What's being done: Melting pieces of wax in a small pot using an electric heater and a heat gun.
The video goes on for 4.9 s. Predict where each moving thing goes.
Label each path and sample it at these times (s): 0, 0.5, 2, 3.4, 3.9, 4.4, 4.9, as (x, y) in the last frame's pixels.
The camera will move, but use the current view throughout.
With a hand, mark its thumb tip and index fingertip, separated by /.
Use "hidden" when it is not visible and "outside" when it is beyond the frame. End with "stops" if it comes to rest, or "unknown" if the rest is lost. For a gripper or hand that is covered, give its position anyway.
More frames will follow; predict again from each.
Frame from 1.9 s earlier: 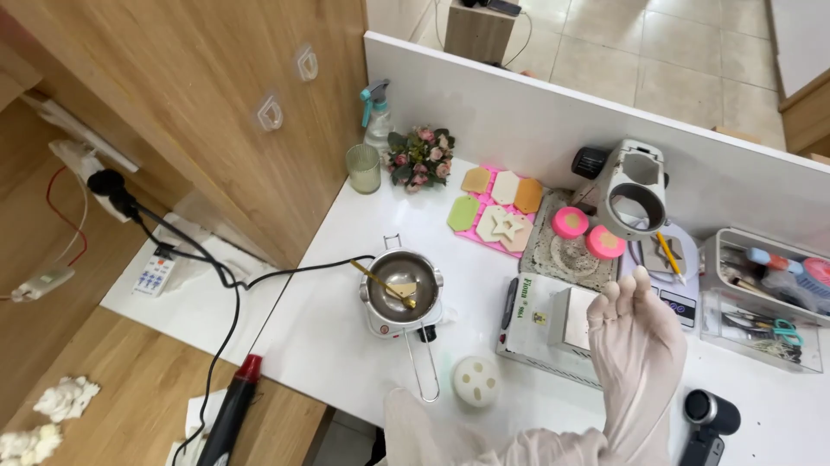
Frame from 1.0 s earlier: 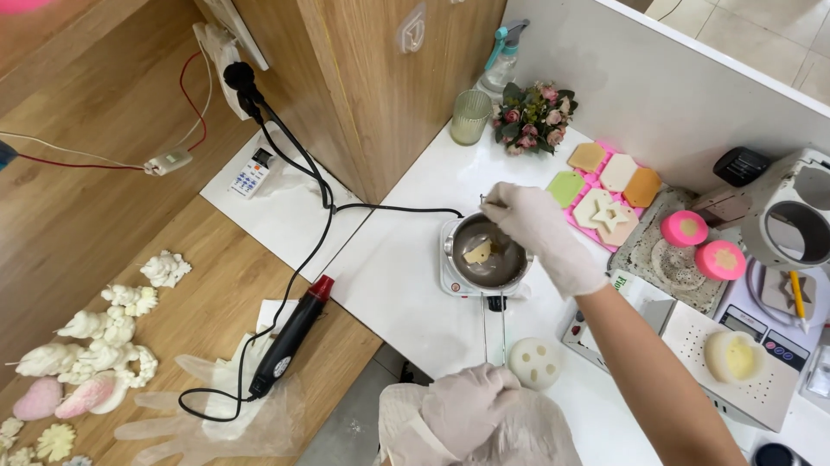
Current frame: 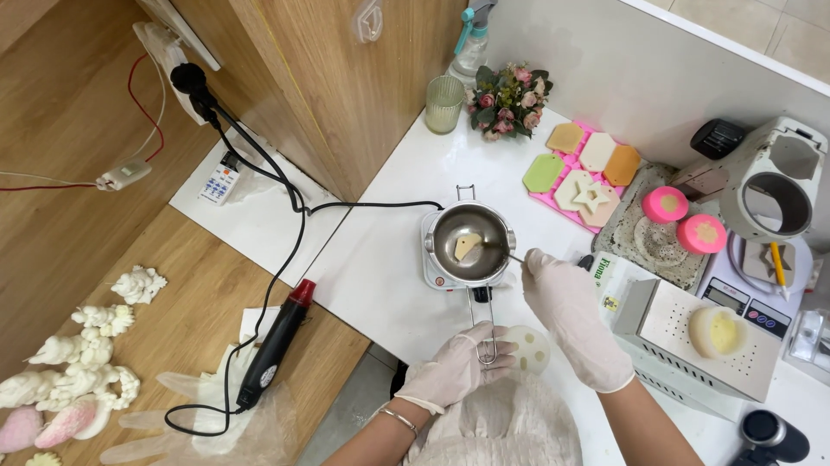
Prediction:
gold metal spoon: (506, 254) (492, 264) (495, 260) (479, 270) (488, 266) (480, 258) (470, 261)
beige wax piece: (466, 246) (467, 268) (476, 248) (465, 258) (471, 259) (458, 250) (445, 248)
left hand: (489, 326)/(505, 333) (484, 321)/(507, 331) (488, 331)/(504, 333) (484, 330)/(497, 330) (468, 333)/(476, 329) (436, 329)/(449, 327) (421, 327)/(437, 327)
right hand: (524, 270)/(532, 275) (514, 273)/(519, 274) (525, 279)/(525, 280) (510, 294)/(509, 292) (514, 288)/(517, 288) (500, 283)/(506, 282) (493, 282)/(500, 282)

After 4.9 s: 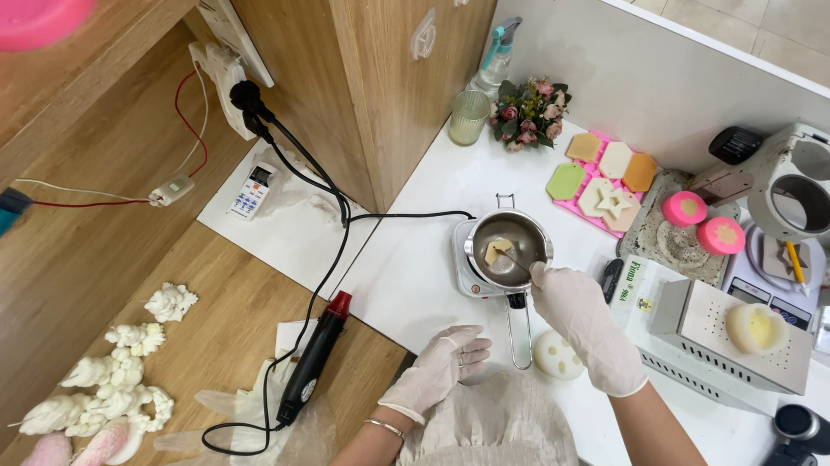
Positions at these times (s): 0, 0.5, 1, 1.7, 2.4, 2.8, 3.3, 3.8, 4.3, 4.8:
black heat gun with red nozzle: (313, 359) (313, 359) (313, 359) (313, 359) (323, 343) (315, 331) (485, 276) (513, 255) (519, 263) (450, 286)
left hand: (469, 330)/(481, 330) (461, 326)/(474, 326) (441, 313)/(454, 313) (430, 308)/(443, 308) (325, 379)/(289, 348) (317, 382)/(299, 365) (468, 266)/(500, 298) (480, 306)/(485, 276) (463, 344)/(447, 287) (421, 322)/(426, 309)
right hand: (540, 284)/(546, 283) (543, 285)/(545, 282) (536, 281)/(536, 278) (547, 280)/(552, 279) (551, 275)/(555, 271) (571, 311)/(572, 303) (527, 268)/(483, 259) (538, 266)/(505, 229) (525, 261)/(502, 244) (463, 273)/(429, 280)

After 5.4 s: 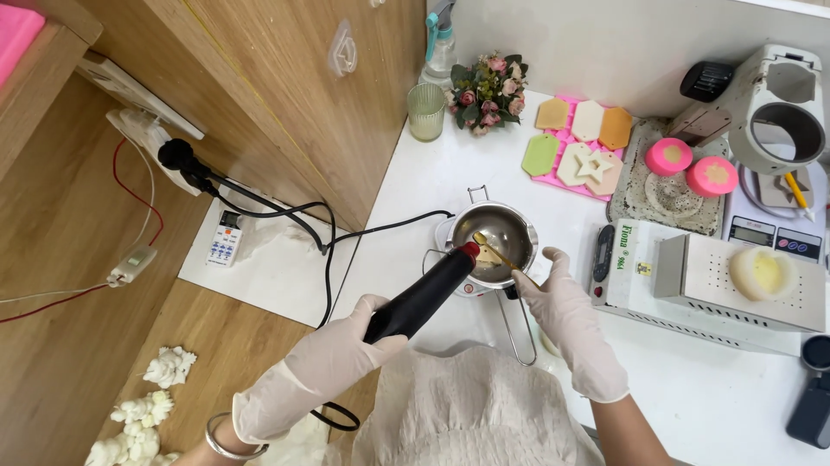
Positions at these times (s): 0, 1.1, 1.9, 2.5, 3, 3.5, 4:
gold metal spoon: (503, 259) (529, 251) (529, 260) (521, 265) (518, 261) (518, 264) hidden
black heat gun with red nozzle: (418, 299) (450, 254) (476, 247) (473, 242) (472, 243) (482, 244) (485, 244)
left hand: (402, 340)/(386, 308) (425, 279)/(407, 260) (448, 265)/(430, 247) (444, 260)/(426, 243) (443, 261)/(426, 242) (455, 261)/(436, 243) (456, 260)/(437, 244)
right hand: (519, 279)/(554, 251) (546, 261)/(549, 262) (544, 265)/(549, 268) (538, 276)/(537, 274) (533, 275)/(534, 273) (531, 277)/(529, 273) unknown

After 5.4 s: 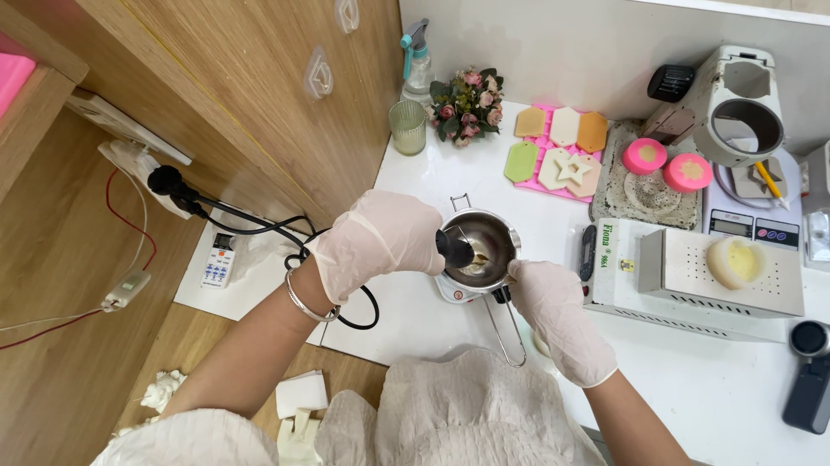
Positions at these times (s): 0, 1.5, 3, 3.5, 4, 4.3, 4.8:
beige wax piece: (477, 260) (478, 262) (482, 256) (477, 243) (486, 254) (485, 258) (482, 260)

